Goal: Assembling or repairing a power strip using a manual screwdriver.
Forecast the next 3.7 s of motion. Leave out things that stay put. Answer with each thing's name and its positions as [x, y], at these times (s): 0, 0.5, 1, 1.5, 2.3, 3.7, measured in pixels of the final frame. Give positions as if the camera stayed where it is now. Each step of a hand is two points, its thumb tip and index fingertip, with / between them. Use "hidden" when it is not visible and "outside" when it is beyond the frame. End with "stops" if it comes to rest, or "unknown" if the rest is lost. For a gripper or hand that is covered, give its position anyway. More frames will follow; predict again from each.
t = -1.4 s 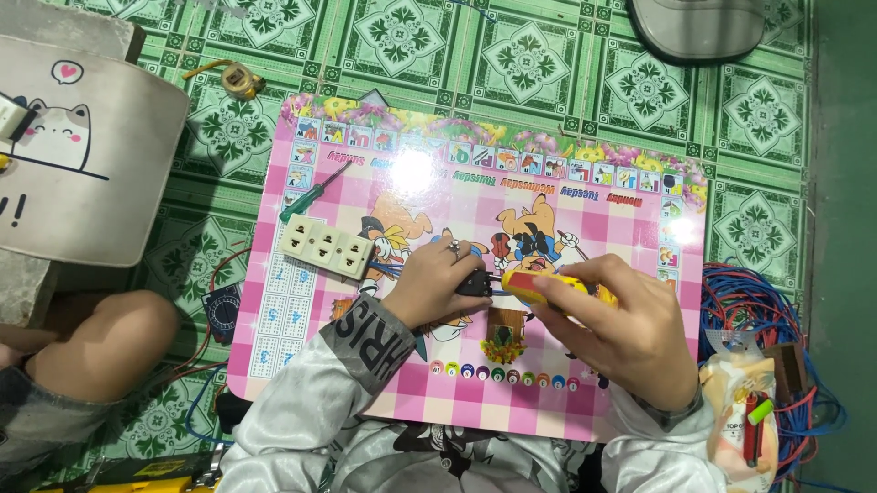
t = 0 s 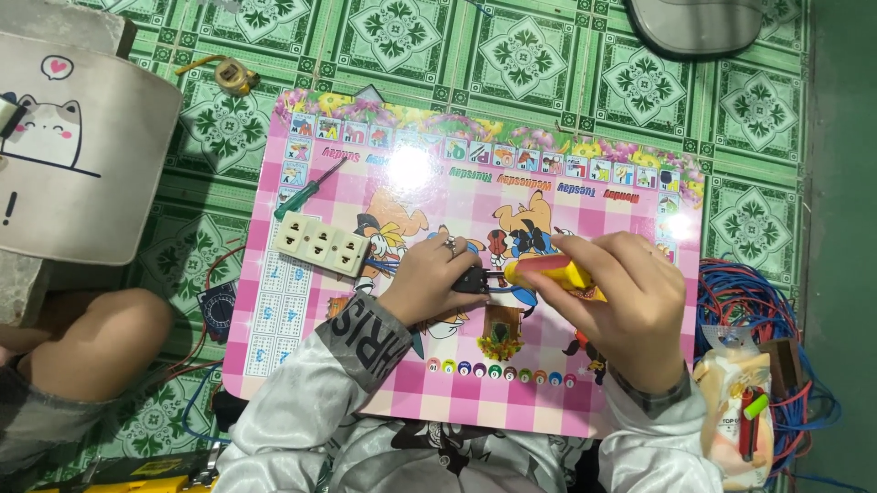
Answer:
yellow and red screwdriver: [545, 274] [539, 292] [540, 282] [535, 272] [524, 286] [552, 291]
right hand: [522, 273]/[563, 244] [530, 308]/[525, 296] [540, 292]/[536, 272] [524, 257]/[545, 244] [513, 306]/[517, 269] [505, 306]/[518, 305]

